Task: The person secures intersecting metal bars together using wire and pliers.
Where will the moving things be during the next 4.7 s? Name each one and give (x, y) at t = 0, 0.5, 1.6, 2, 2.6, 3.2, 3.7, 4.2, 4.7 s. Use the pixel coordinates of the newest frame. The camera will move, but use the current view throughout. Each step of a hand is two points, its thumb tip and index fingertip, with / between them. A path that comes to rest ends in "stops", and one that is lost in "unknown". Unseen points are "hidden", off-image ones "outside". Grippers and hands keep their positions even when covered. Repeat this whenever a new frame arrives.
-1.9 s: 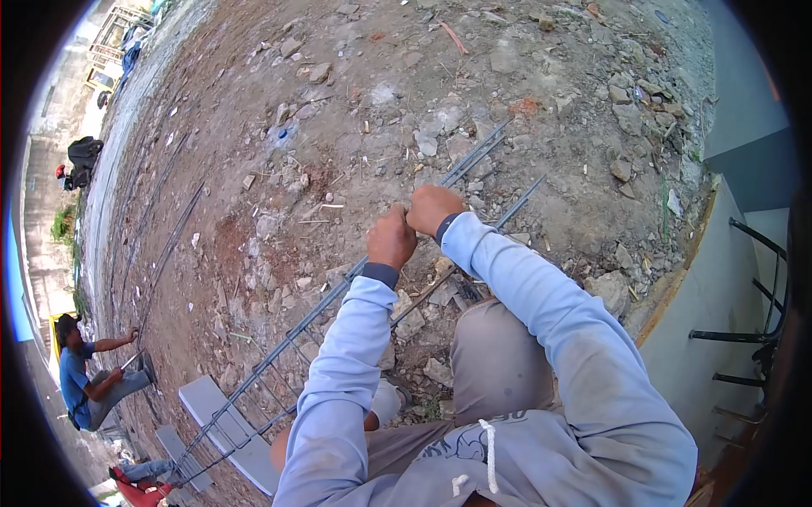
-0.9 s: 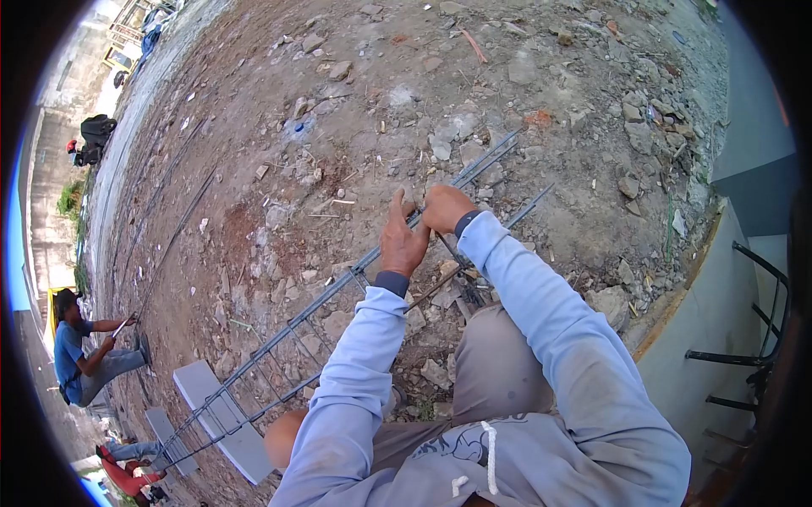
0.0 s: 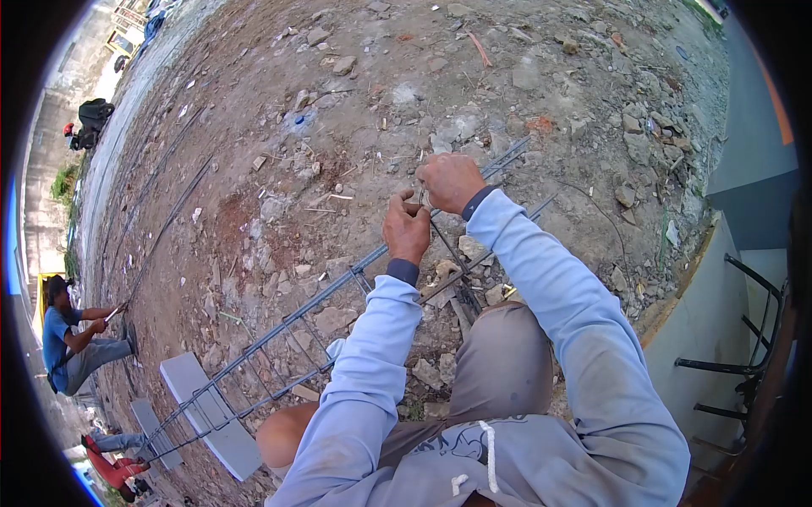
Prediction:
black metal pliers: (467, 299) (467, 299) (467, 299) (467, 299) (499, 295) (526, 250) (529, 238) (530, 237) (550, 232)
thin tie wire: (594, 209) (579, 85) (403, 166) (391, 167) (396, 162) (397, 163) (396, 158) (398, 159) (391, 161)
left hand: (423, 210)/(410, 195) (422, 214)/(410, 202) (428, 209)/(419, 216) (424, 206)/(416, 218) (421, 211)/(417, 209) (419, 214)/(414, 210) (422, 215)/(417, 211) (420, 213)/(415, 209) (411, 195)/(408, 206)
right hand: (432, 189)/(431, 180) (439, 193)/(436, 187) (411, 184)/(406, 177) (477, 324)/(479, 313) (509, 310)/(503, 297) (546, 250)/(552, 244) (529, 228)/(548, 225) (531, 225)/(529, 229) (570, 218)/(557, 201)

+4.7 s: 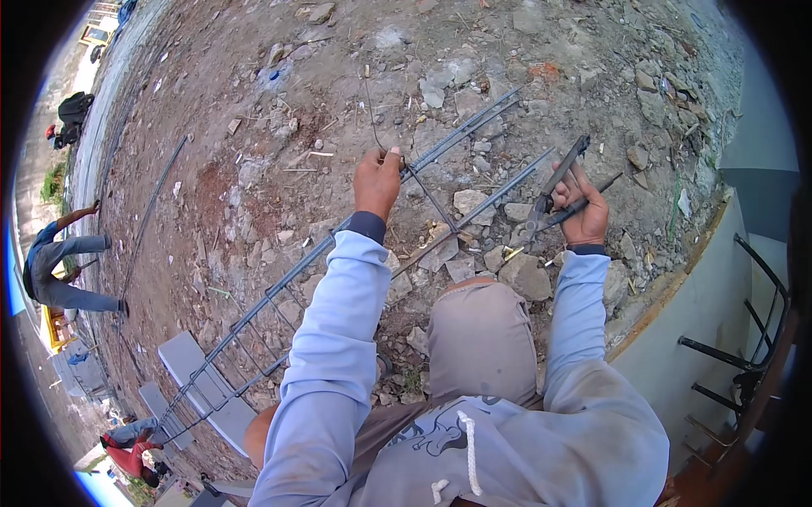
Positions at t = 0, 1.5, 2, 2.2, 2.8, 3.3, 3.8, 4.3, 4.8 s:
black metal pliers: (561, 196) (383, 105) (361, 90) (336, 94) (360, 102) (302, 105) (370, 106) (358, 114) (351, 88)
thin tie wire: (370, 112) (375, 135) (363, 90) (359, 74) (343, 9) (260, 57) (290, 24) (240, 71) (315, 47)
left hand: (395, 150)/(393, 162) (397, 161)/(393, 172) (407, 136)/(380, 126) (367, 114)/(376, 102) (396, 119)/(403, 116) (359, 122)/(374, 111) (404, 117)/(402, 125) (397, 128)/(389, 117) (397, 113)/(397, 111)
right hand: (583, 181)/(568, 159) (361, 75)/(364, 93) (331, 91)/(372, 96) (307, 108)/(362, 78) (314, 67)/(319, 82) (284, 112)/(328, 89) (341, 65)/(328, 86) (310, 89)/(325, 104) (310, 103)/(345, 72)

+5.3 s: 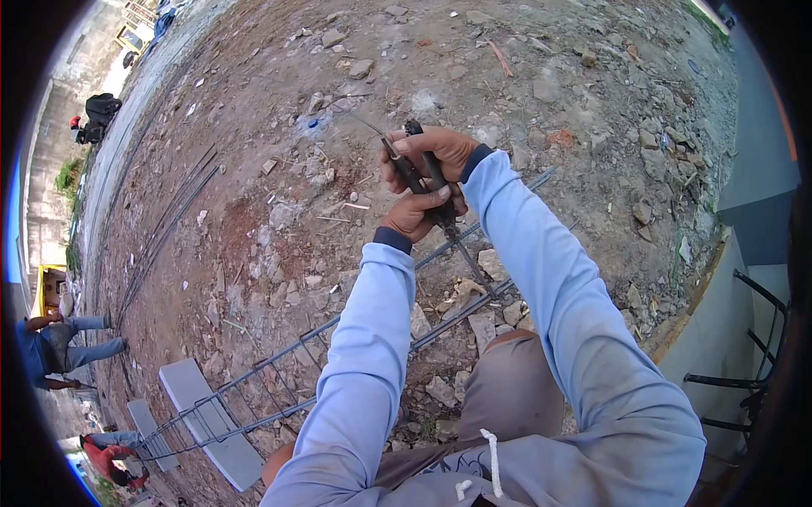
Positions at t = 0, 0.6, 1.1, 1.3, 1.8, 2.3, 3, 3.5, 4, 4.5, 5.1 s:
black metal pliers: (424, 177) (415, 187) (416, 167) (434, 167) (416, 173) (399, 150) (420, 168) (417, 176) (430, 174) (405, 145) (437, 189)
thin tie wire: (355, 117) (364, 118) (427, 68) (424, 55) (415, 56) hidden hidden hidden (429, 81) (362, 81) (414, 114)
left hand: (446, 189)/(454, 184) (451, 200)/(429, 184) (443, 182)/(448, 183) (457, 180)/(453, 192) (450, 192)/(442, 181) (418, 185)/(437, 180) (450, 209)/(443, 187) (442, 180)/(445, 187) (450, 181)/(456, 187) (435, 193)/(434, 184) (434, 192)/(444, 192)
right hand: (400, 145)/(388, 158) (368, 161)/(389, 171) (391, 146)/(411, 135) (416, 130)/(403, 136) (392, 150)/(402, 158) (390, 161)/(417, 138) (395, 142)/(415, 148) (382, 159)/(405, 142) (404, 136)/(398, 154) (389, 145)/(411, 147) (418, 150)/(429, 164)

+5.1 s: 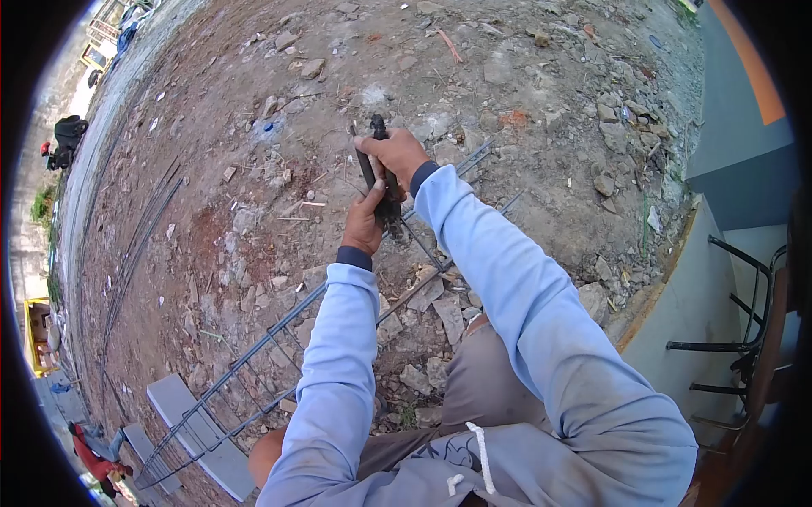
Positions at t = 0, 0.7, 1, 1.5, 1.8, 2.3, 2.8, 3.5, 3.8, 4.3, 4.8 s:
black metal pliers: (381, 177) (419, 202) (421, 207) (408, 165) (395, 157) (382, 162) (374, 168) (375, 160) stops
thin tie wire: (351, 108) (388, 170) (394, 171) (392, 182) (386, 185) hidden hidden hidden hidden hidden hidden
left hand: (378, 181)/(390, 180) (375, 199)/(390, 200) (382, 193)/(396, 188) (372, 197)/(382, 200) stops
right hand: (358, 142)/(370, 154) (412, 156)/(414, 168) (402, 173)/(410, 184) (394, 130)/(394, 134) (379, 120)/(380, 124) (357, 123)/(363, 134) (338, 131)/(354, 150) (347, 123)/(358, 138) (341, 120)/(353, 135) (343, 126)/(354, 139) (344, 124)/(358, 140)

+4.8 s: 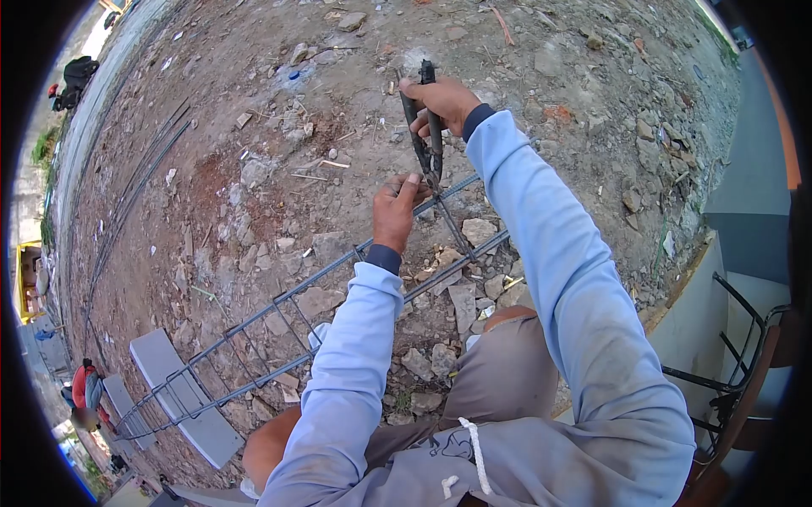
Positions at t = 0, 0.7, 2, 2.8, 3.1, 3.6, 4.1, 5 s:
black metal pliers: (426, 132) (420, 133) (401, 125) (422, 116) (438, 116) (417, 102) (410, 135) (391, 156)
left hand: (413, 175)/(420, 178) (413, 175)/(419, 178) (413, 174)/(418, 174) (444, 159)/(437, 153) (457, 159)/(449, 152) (442, 148)/(438, 142) (430, 141)/(441, 142) (369, 152)/(399, 154)
right hand: (400, 83)/(409, 104) (390, 79)/(393, 102) (381, 98)/(386, 107) (395, 101)/(423, 70) (423, 93)/(448, 86) (411, 93)/(444, 89) (423, 90)/(453, 85) (433, 82)/(432, 99)

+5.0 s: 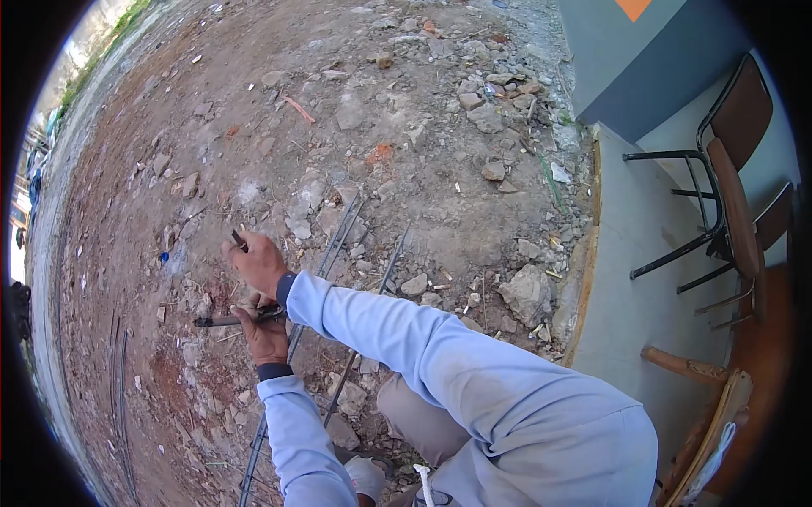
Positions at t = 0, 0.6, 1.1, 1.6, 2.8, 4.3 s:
black metal pliers: (251, 302) (387, 275) (444, 310) (428, 312) (428, 312) hidden
thin tie wire: hidden (245, 312) (246, 323) (321, 297) (287, 290) (287, 389)
left hand: (233, 310)/(256, 295) (250, 315)/(258, 308) (258, 318)/(266, 314) (326, 303)/(321, 307) (291, 334)/(288, 329) (275, 401)/(280, 388)
right hand: (224, 244)/(236, 253) (428, 184)/(423, 206) (462, 259)/(467, 265) (402, 274)/(392, 253) (285, 273)/(283, 268) (302, 381)/(294, 379)

